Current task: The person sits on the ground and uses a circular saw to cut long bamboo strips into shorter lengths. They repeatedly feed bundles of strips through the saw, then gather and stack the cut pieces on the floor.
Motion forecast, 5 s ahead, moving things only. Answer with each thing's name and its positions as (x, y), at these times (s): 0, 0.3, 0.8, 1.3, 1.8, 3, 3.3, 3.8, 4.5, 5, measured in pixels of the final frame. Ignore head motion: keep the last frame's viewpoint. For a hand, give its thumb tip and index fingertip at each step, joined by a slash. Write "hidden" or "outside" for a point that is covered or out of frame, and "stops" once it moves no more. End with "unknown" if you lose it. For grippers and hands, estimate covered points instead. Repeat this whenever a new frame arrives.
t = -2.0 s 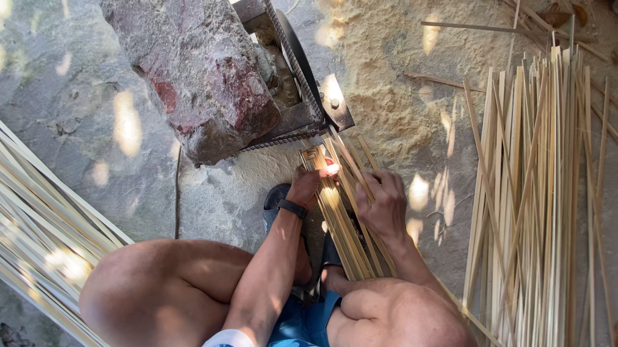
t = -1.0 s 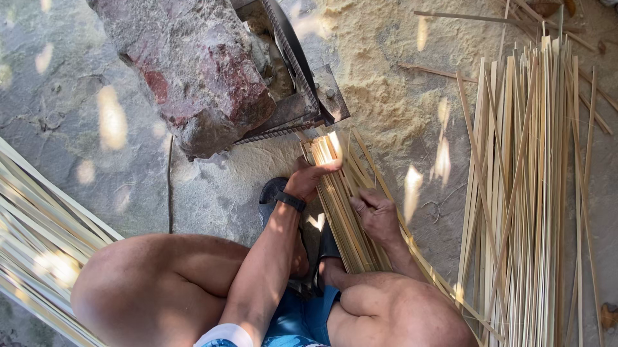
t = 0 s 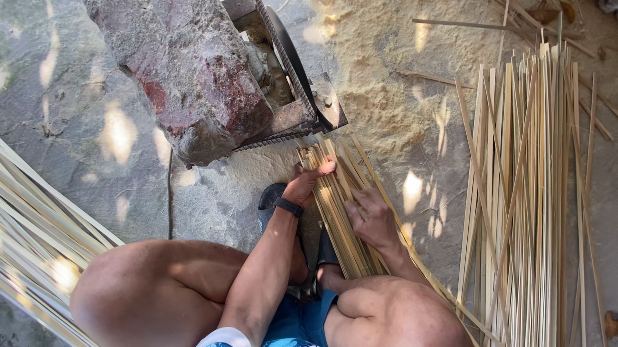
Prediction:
thin bamboo strip: hidden hidden hidden hidden hidden hidden (350, 168) (364, 178) hidden hidden
right hand: (356, 197)/(358, 184) (349, 169)/(349, 155) (356, 195)/(358, 185) (339, 156)/(340, 143) (358, 202)/(357, 196) (358, 199)/(362, 185) (349, 173)/(350, 160) (362, 187)/(364, 171) (357, 175)/(358, 162) (359, 198)/(362, 187)

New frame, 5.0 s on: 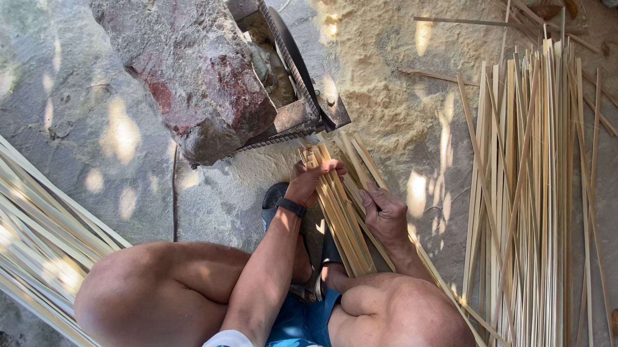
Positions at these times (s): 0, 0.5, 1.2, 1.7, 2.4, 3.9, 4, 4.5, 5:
thin bamboo strip: hidden hidden hidden hidden hidden (347, 159) (344, 158) (369, 193) hidden
left hand: (332, 162)/(336, 160) (329, 167)/(330, 159) (334, 174)/(334, 163) (330, 163)/(332, 161) (333, 163)/(332, 157) (324, 179)/(327, 158) (326, 177)/(328, 160) (327, 172)/(332, 168) (329, 178)/(330, 164)
right hand: (359, 193)/(362, 182) (337, 150)/(339, 146) (345, 162)/(346, 148) (358, 196)/(356, 187) (348, 166)/(347, 150) (346, 164)/(344, 150) (340, 155)/(338, 142) (366, 196)/(364, 184) (369, 198)/(368, 187)

